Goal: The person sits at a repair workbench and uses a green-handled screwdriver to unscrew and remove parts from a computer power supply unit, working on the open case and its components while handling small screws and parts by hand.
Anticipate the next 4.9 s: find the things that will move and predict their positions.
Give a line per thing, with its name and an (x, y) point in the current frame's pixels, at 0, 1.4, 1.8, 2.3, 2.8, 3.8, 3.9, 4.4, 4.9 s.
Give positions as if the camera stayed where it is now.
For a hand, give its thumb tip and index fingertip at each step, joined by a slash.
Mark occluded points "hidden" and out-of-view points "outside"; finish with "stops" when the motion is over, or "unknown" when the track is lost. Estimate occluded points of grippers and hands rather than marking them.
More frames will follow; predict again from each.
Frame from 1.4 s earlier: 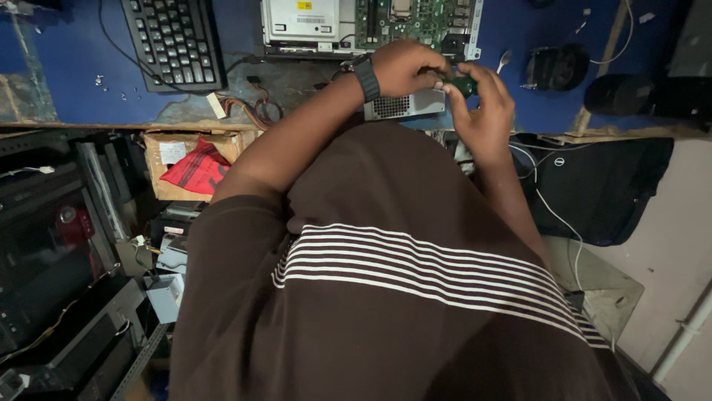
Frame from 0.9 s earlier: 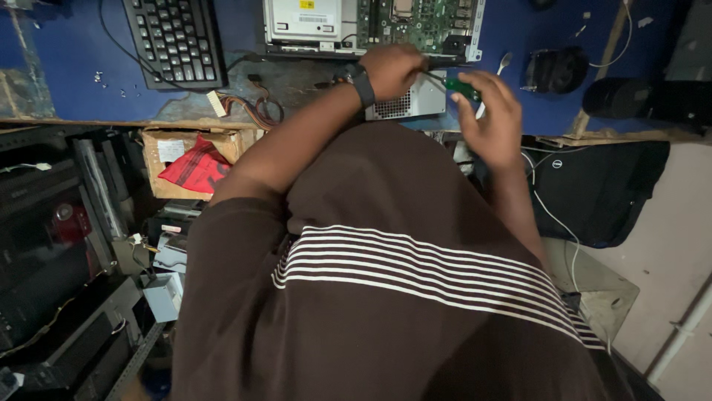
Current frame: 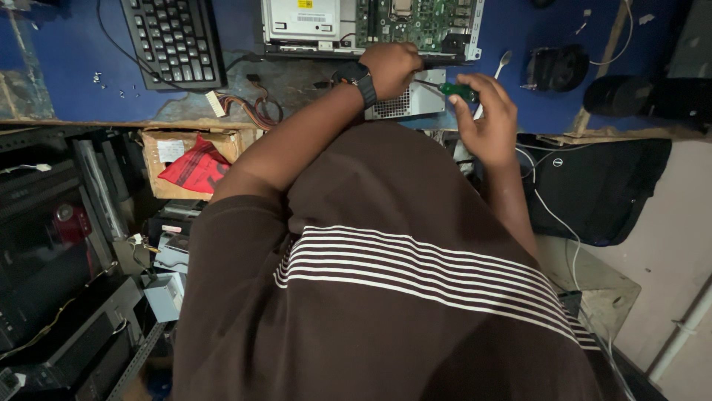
green-handled screwdriver: (446, 89) (444, 88) (457, 97) (481, 116) (472, 119) (492, 125) (492, 126) (498, 132) (500, 140)
left hand: (408, 72)/(414, 71) (400, 84)/(404, 78) (407, 84)/(407, 83) (420, 88)/(421, 87) (424, 77)/(419, 70) (408, 86)/(406, 84) (416, 85)/(412, 84) (419, 68)/(409, 67) (402, 82)/(396, 73)
right hand: (453, 96)/(463, 77) (456, 107)/(448, 95) (469, 114)/(463, 101) (493, 129)/(491, 116) (483, 133)/(482, 118) (501, 137)/(500, 120) (501, 138)/(499, 121) (508, 141)/(505, 127) (507, 149)/(504, 135)

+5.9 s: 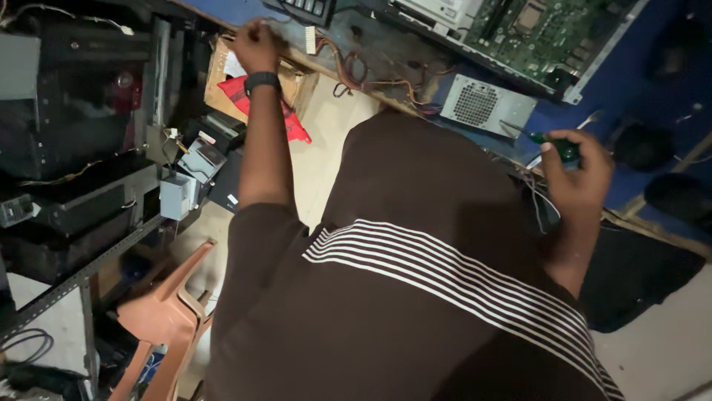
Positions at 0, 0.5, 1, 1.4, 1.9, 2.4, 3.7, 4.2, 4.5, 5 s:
green-handled screwdriver: (541, 138) (511, 147) (520, 144) (506, 150) (506, 164) (489, 178) (479, 157) (550, 168) (543, 147) (518, 150)
right hand: (547, 144)/(556, 137) (514, 154)/(523, 149) (519, 156)/(538, 144) (505, 158)/(523, 145) (501, 171)/(517, 156) (480, 171)/(483, 166) (473, 159)/(476, 151) (566, 147)/(555, 154) (546, 144)/(551, 145) (521, 147)/(521, 146)

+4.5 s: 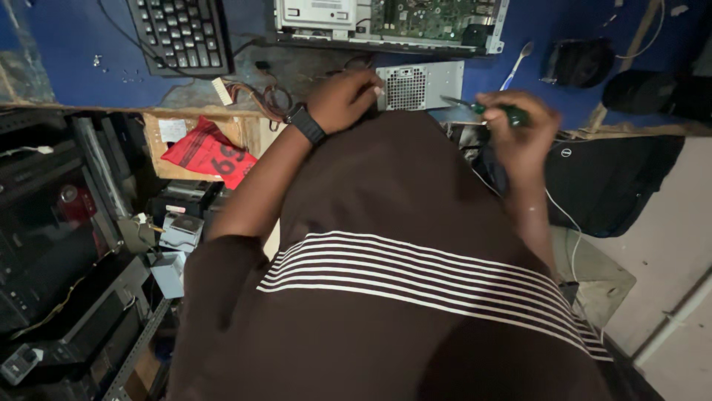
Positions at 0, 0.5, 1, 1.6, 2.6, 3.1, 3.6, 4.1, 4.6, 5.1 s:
green-handled screwdriver: (484, 108) (463, 117) (454, 128) hidden (467, 115) (462, 123) (457, 123) (451, 126) stops
left hand: (378, 92)/(378, 88) (375, 101)/(376, 95) (416, 120)/(424, 97) (467, 95)/(475, 94) (452, 118)/(441, 107) (445, 123)/(440, 115) (442, 121)/(436, 113) (399, 89)/(412, 68) stops
right hand: (486, 105)/(491, 102) (465, 113)/(465, 112) (447, 121)/(456, 101) (393, 123)/(415, 94) (446, 120)/(476, 105) (450, 125)/(464, 118) (451, 132)/(458, 119) (452, 136)/(457, 121) (447, 126)/(463, 127) (456, 133)/(468, 137)

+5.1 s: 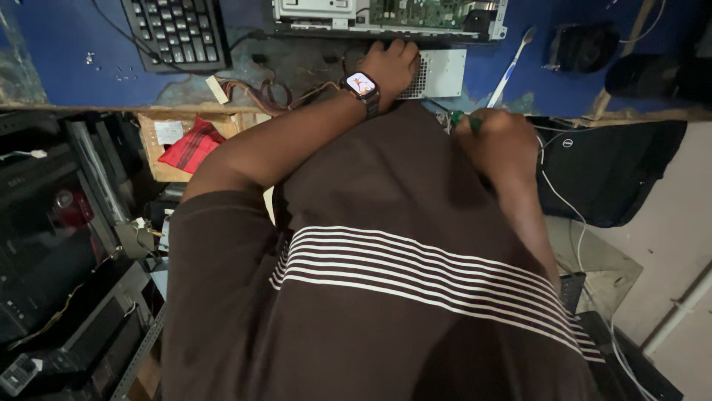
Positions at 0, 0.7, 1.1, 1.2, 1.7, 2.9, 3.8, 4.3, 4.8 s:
green-handled screwdriver: (457, 116) (452, 117) (454, 114) (455, 113) (452, 100) hidden (437, 98) (428, 99) (403, 86)
grey metal power supply unit: (423, 74) (424, 75) (423, 75) (424, 76) (424, 74) (431, 72) (421, 70) (408, 71) (394, 67)
left hand: (400, 79)/(411, 59) (401, 80)/(415, 58) (401, 84)/(415, 60) (401, 83)/(414, 61) (398, 88)/(415, 59) (412, 77)/(419, 62) (440, 102)/(446, 92) (420, 107)/(431, 94) (395, 82)/(407, 71)
right hand: (461, 121)/(474, 125) (454, 119)/(468, 128) (454, 123)/(471, 124) (456, 124)/(472, 126) (467, 112)/(467, 102) (445, 113)/(449, 105) (456, 81)/(458, 88) (450, 102)/(448, 120) (410, 91)/(437, 106)

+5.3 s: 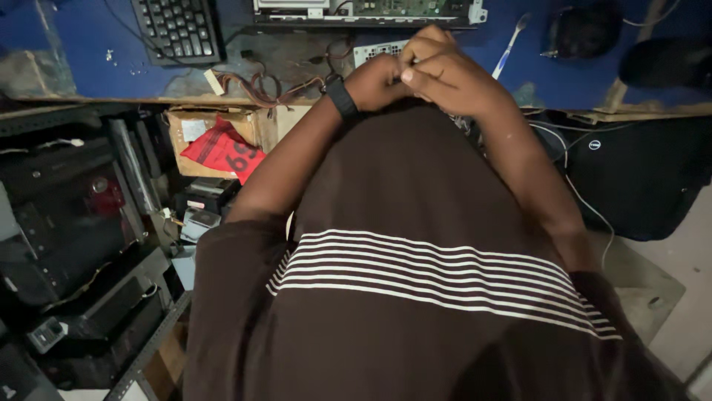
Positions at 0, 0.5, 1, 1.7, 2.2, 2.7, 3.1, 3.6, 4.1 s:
green-handled screwdriver: (408, 67) (415, 76) (423, 62) (418, 78) (409, 74) (440, 83) (439, 84) (439, 86) hidden
left hand: (418, 93)/(418, 86) (425, 90)/(414, 72) (420, 85)/(429, 60) (425, 91)/(415, 71) (416, 88)/(425, 72) (432, 95)/(422, 80) (418, 104)/(429, 89) (430, 95)/(417, 77) (420, 100)/(429, 60)
right hand: (405, 78)/(420, 89) (426, 66)/(423, 81) (432, 42)/(450, 80) (423, 73)/(420, 78) (413, 65)/(418, 93) (434, 89)/(436, 79) (415, 86)/(429, 111) (433, 95)/(429, 87) (414, 84)/(431, 106)

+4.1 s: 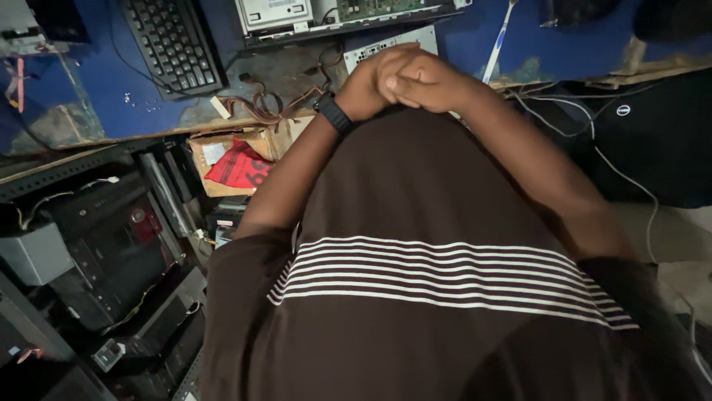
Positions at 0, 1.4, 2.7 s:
left hand: (411, 93)/(414, 52) (414, 88)/(422, 65) (420, 85)/(416, 61)
right hand: (392, 79)/(417, 97) (428, 90)/(408, 70) (402, 80)/(406, 56)

